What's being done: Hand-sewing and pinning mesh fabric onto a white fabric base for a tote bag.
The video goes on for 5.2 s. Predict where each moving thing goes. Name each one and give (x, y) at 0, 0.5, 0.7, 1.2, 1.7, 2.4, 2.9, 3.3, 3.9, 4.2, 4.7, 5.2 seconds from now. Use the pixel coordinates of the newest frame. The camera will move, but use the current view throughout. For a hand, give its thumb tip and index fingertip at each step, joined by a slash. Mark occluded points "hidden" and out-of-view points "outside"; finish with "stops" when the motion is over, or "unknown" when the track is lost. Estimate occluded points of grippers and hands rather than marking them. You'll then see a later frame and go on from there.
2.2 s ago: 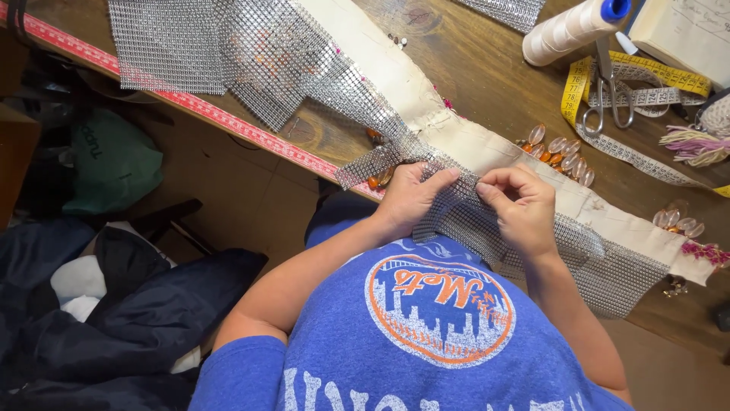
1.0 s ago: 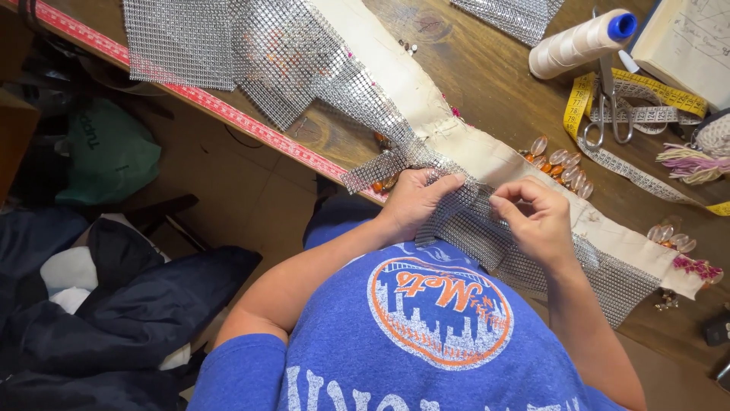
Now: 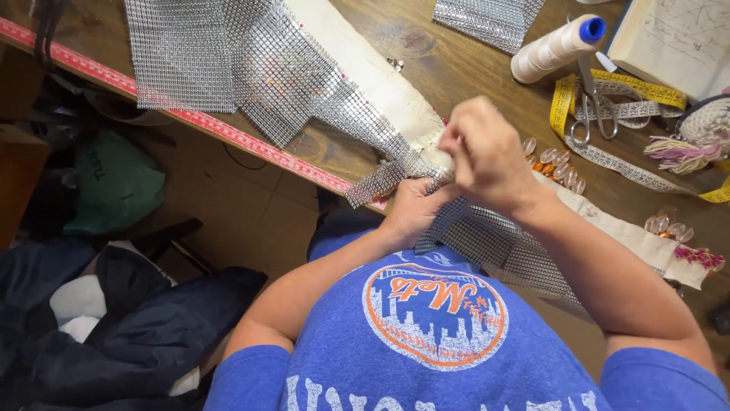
sewing needle with white thread: (440, 148) (454, 165) (459, 171) (471, 186) (506, 198) (446, 220) (449, 226) (459, 189) (454, 181) (459, 198) hidden hidden
left hand: (459, 186)/(455, 194) (465, 180)/(461, 188) (461, 180)/(458, 189) (459, 182)/(456, 191) (457, 181)/(456, 190) (451, 185)/(446, 197) (425, 197)/(432, 171) (447, 186)/(455, 184) (444, 184)/(444, 185) (457, 190)/(454, 193) (426, 180)/(423, 188) (399, 204)/(404, 213)
right hand: (440, 140)/(455, 147) (551, 177)/(529, 161) (544, 192)/(529, 181) (468, 193)/(474, 184) (496, 213)/(498, 216) (441, 229)/(441, 235) (448, 236)/(447, 239) (475, 204)/(484, 203) (493, 194)/(492, 194) (495, 190)/(518, 177) (487, 190)/(514, 177) (493, 191)/(513, 179)

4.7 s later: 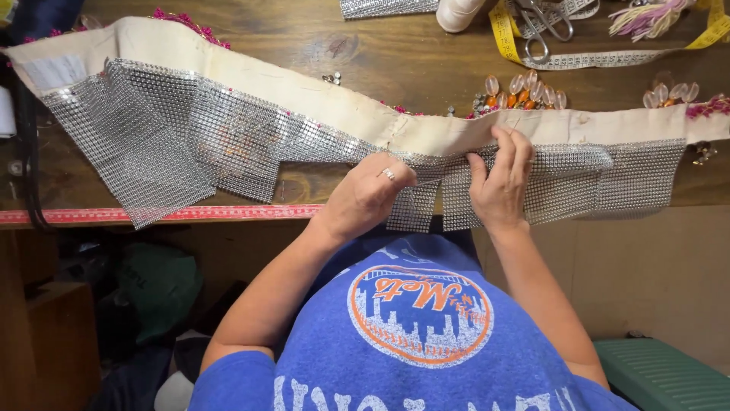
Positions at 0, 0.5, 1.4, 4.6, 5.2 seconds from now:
white fabric band with silver mesh panels: (394, 145) (396, 153) (396, 153) (403, 158) (400, 160)
left hand: (407, 177)/(408, 185) (390, 218)/(400, 220) (391, 229)/(387, 238) (419, 192)/(402, 188) (416, 206)/(407, 196)

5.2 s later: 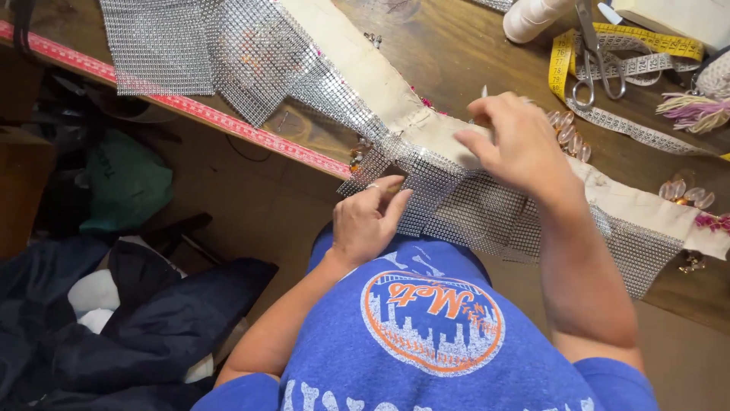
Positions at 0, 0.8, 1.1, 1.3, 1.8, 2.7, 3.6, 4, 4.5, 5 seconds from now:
sewing needle with white thread: (482, 96) hidden hidden hidden (469, 174) (462, 174) (452, 172) (454, 171) (451, 170) (460, 167)
left hand: (404, 194)/(400, 182) (441, 155)/(437, 167) (449, 157)/(440, 161) (446, 155)/(438, 160) (445, 156)/(438, 163) (441, 161)/(437, 164) (438, 160)/(436, 168) (439, 158)/(439, 172) stops
right hand: (458, 137)/(469, 115) (451, 138)/(453, 134) (450, 137)/(453, 133) (457, 130)/(455, 126) (476, 167)/(475, 172) (466, 173)/(468, 177) (455, 168)/(458, 169) (451, 169)/(456, 168) (447, 171)/(455, 165) (456, 172)/(462, 168)

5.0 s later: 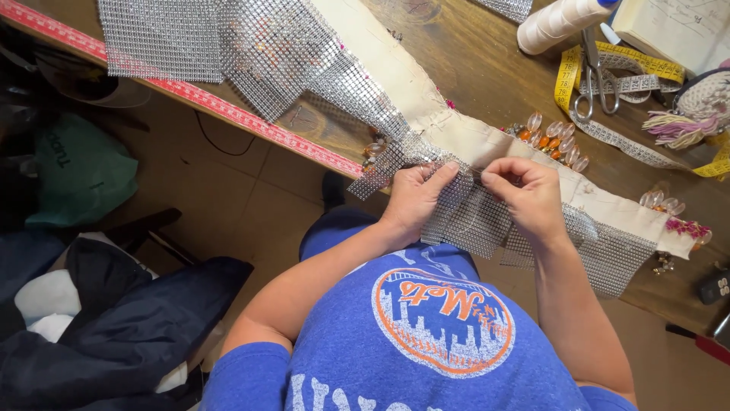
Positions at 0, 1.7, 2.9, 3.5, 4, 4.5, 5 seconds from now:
sewing needle with white thread: (478, 171) hidden (466, 167) stops

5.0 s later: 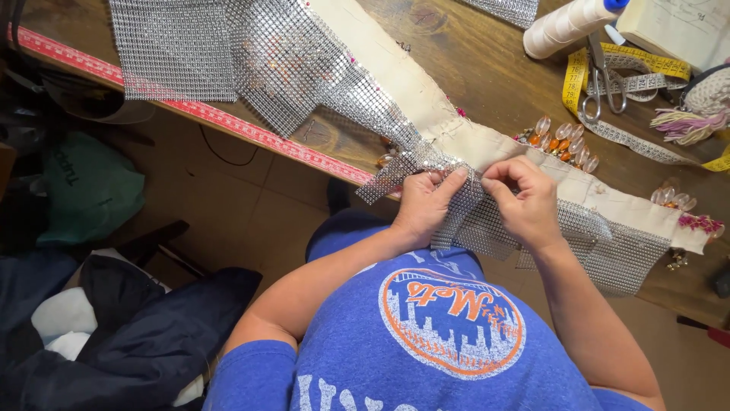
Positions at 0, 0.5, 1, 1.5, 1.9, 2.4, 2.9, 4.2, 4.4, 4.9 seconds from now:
sewing needle with white thread: (480, 178) (456, 166) (561, 156) (525, 173) (506, 182) (489, 190) (488, 184) (481, 177) stops
right hand: (482, 178)/(484, 176) (458, 164)/(468, 165) (632, 103)/(651, 104) unknown

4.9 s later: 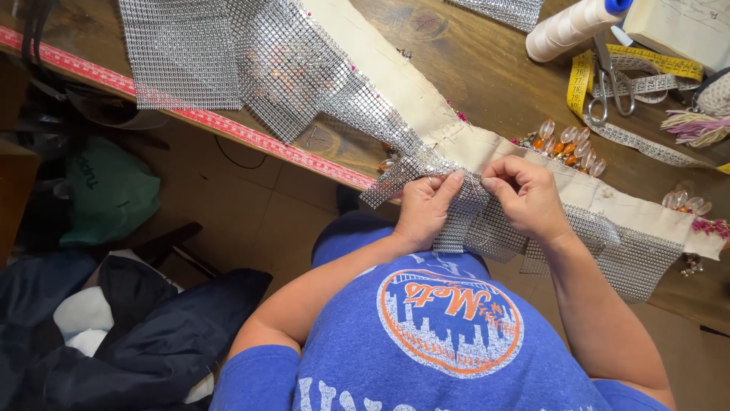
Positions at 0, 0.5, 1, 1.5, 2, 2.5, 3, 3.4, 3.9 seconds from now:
sewing needle with white thread: (480, 178) (489, 180) (483, 172) (445, 178) (611, 149) (495, 195) (485, 195) (516, 186) hidden
left hand: (464, 173)/(470, 186) (467, 173)/(470, 180) (474, 174)/(471, 180) (465, 180)/(461, 184) (473, 187)/(466, 188) (477, 190)/(465, 184) (472, 190)/(461, 184) (474, 188)/(462, 186) (478, 181)/(460, 189)
right hand: (482, 178)/(480, 180) (492, 179)/(493, 183) (486, 170)/(490, 165) (454, 168)/(456, 173) outside/(665, 145) (498, 198)/(499, 197) (493, 189)/(490, 208) (519, 188)/(527, 191) (458, 49)/(465, 51)

